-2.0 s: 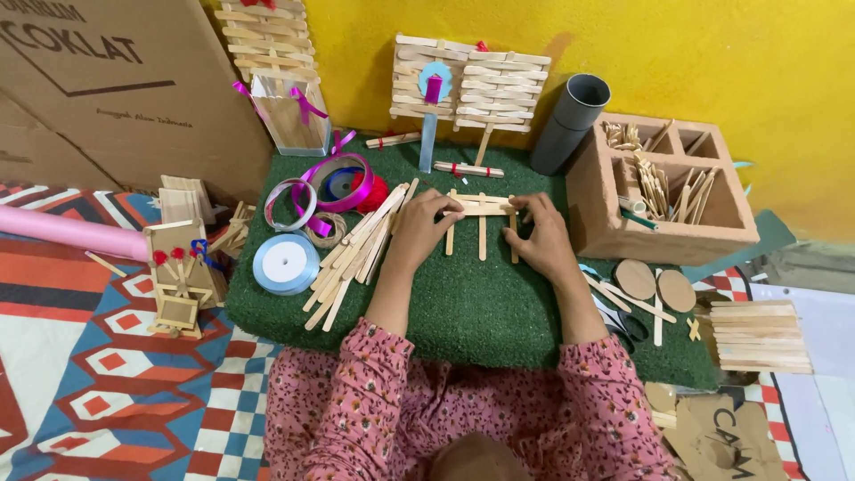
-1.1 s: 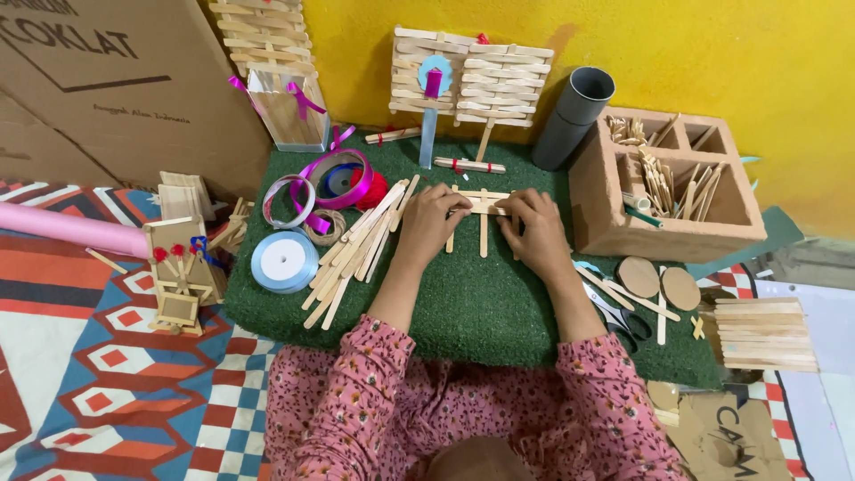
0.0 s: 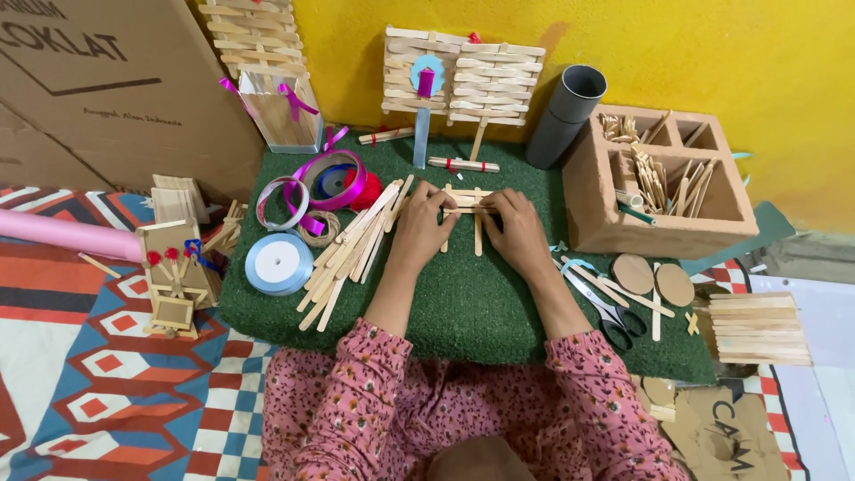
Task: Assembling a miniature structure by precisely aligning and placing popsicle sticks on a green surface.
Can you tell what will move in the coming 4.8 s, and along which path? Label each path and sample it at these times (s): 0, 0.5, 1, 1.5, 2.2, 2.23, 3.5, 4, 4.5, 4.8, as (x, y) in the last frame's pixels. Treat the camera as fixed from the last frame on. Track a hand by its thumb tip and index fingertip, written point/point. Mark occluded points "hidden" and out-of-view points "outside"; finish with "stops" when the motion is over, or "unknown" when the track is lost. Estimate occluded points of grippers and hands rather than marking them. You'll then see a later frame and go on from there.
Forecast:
woven popsicle stick panel: (477, 207) (477, 204) (478, 206) (476, 206) (476, 207) (477, 207) (476, 199) (481, 196) (475, 187) (471, 181)
wooden popsicle stick: (470, 210) (472, 206) (486, 203) (495, 213) (497, 219) (498, 219) (489, 216) (489, 209) (488, 202) (491, 197)
left hand: (454, 218)/(452, 210) (461, 213)/(441, 187) (480, 230)/(463, 228) (482, 235)/(466, 237) (480, 236)/(468, 236) (480, 235)/(468, 236) (448, 194)/(425, 178) (454, 189)/(456, 184) (441, 182)/(447, 175) (435, 180)/(440, 171)
right hand: (484, 218)/(482, 206) (483, 215)/(478, 205) (514, 203)/(507, 195) (511, 228)/(508, 216) (510, 231)/(505, 222) (511, 231)/(504, 222) (490, 222)/(490, 213) (494, 216)/(494, 208) (500, 201)/(515, 190) (506, 204)/(517, 195)

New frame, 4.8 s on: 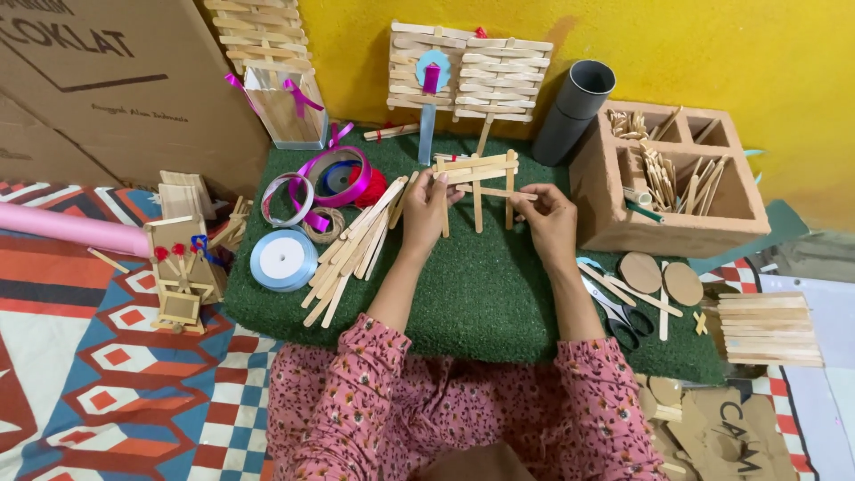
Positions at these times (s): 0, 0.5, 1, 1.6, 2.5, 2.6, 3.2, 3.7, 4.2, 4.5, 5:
left hand: (440, 175)/(445, 166) (444, 176)/(450, 168) (450, 175)/(455, 167) (452, 176)/(456, 172) (463, 189)/(448, 149) (462, 190)/(449, 150) (462, 188)/(450, 149) (457, 190)/(452, 151) (457, 187)/(442, 165) (454, 186)/(445, 156) (455, 187)/(448, 155)
right hand: (512, 200)/(523, 192) (531, 188)/(532, 189) (528, 187)/(529, 193) (525, 187)/(528, 188) (531, 184)/(527, 178) (532, 183)/(528, 178) (533, 183)/(532, 165) (533, 184)/(531, 169) (527, 188)/(531, 173) (526, 188)/(536, 164) (525, 194)/(530, 157)

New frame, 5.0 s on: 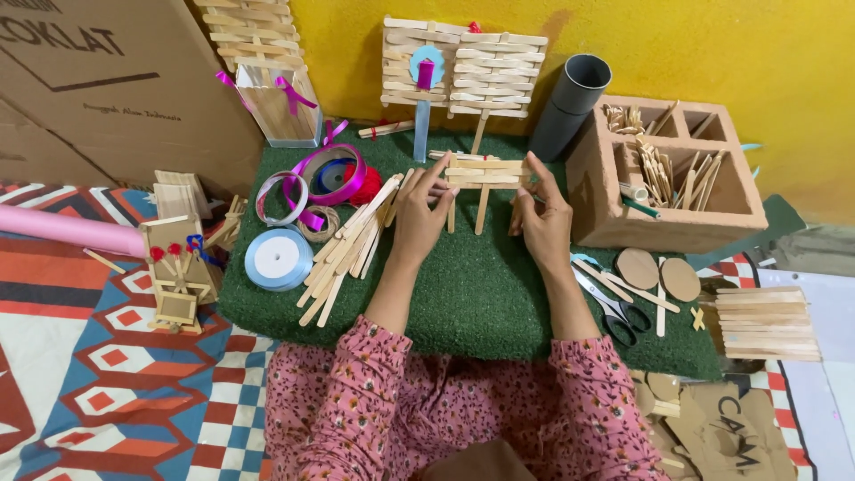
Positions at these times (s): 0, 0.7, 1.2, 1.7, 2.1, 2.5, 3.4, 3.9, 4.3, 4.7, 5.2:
right hand: (525, 191)/(530, 153) (521, 191)/(531, 153) (518, 190)/(528, 155) (521, 189)/(535, 153) (524, 187)/(544, 150) (488, 197)/(549, 154) (493, 193)/(543, 150) (517, 195)/(542, 152) (514, 195)/(538, 156) (511, 193)/(533, 170) (509, 191)/(534, 168)

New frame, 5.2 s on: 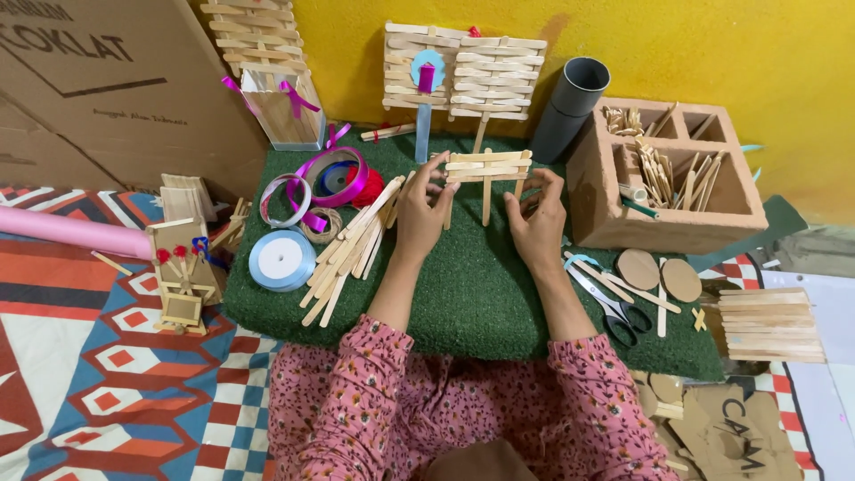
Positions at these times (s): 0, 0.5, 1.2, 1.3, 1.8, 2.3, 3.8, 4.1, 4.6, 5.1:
pale popsicle stick: hidden hidden hidden hidden hidden hidden (386, 194) (427, 178) (468, 183) (475, 186)
left hand: (457, 181)/(446, 150) (456, 180)/(446, 150) (455, 179)/(446, 150) (454, 179)/(444, 149) (464, 188)/(456, 168) (387, 179)/(390, 158) (364, 165)/(358, 162) (384, 164)/(383, 157) (439, 175)/(437, 174) (447, 179)/(443, 179)
right hand: (510, 194)/(535, 171) (489, 210)/(490, 208) (489, 211)/(488, 209) (489, 205)/(490, 208) (513, 182)/(521, 176) (523, 182)/(520, 180) (523, 183)/(521, 172) (526, 183)/(521, 171) (524, 184)/(522, 173) (513, 188)/(523, 174)

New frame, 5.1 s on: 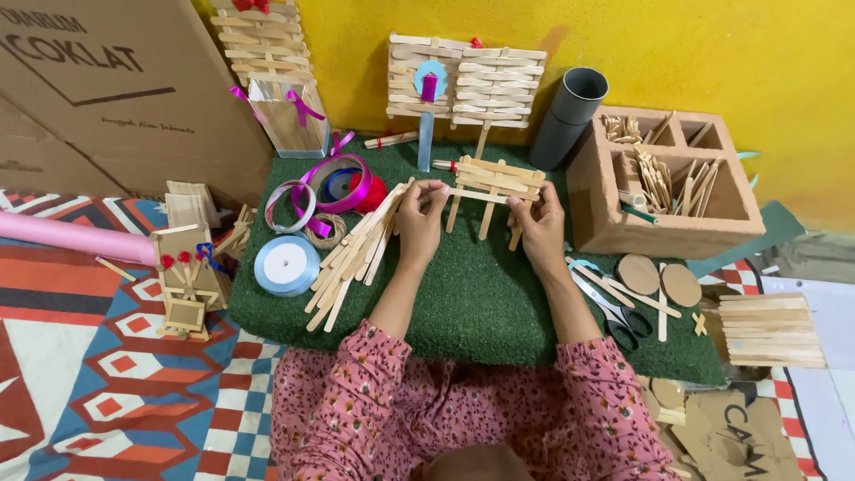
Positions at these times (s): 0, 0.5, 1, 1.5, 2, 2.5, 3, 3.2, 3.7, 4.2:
pale popsicle stick: (474, 195) (477, 198) (484, 198) (484, 197) (484, 198) (484, 197) (485, 198) (485, 199) (491, 198) (495, 198)
left hand: (447, 188)/(443, 188) (456, 194)/(457, 184) (458, 191)/(459, 187) (451, 191)/(457, 185) (456, 194)/(458, 191) (455, 193)/(455, 193) (456, 193)/(455, 193) (457, 196)/(456, 194) (454, 197)/(462, 190) (464, 198)/(463, 191)
right hand: (511, 197)/(521, 183) (508, 199)/(520, 181) (512, 199)/(529, 176) (516, 199)/(533, 172) (516, 198)/(534, 173) (521, 199)/(535, 174) (520, 200)/(534, 174) (516, 200)/(534, 173) (526, 197)/(544, 172) (524, 196)/(545, 171)

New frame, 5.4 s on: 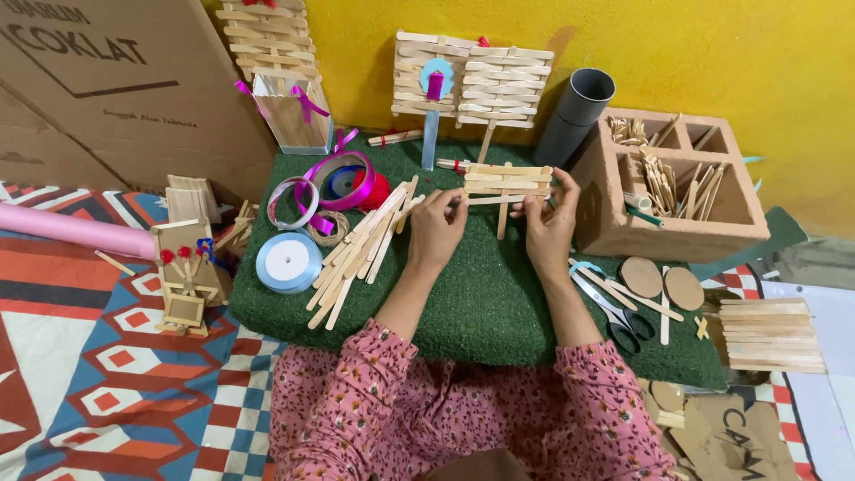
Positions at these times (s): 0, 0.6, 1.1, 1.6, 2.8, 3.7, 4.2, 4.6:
left hand: (464, 204)/(464, 192) (470, 205)/(463, 191) (471, 202)/(463, 189) (469, 203)/(449, 167) stops
right hand: (534, 196)/(559, 168) (530, 199)/(555, 163) (527, 199)/(552, 165) (520, 203)/(542, 164) (519, 201)/(538, 165) (522, 201)/(540, 164) stops

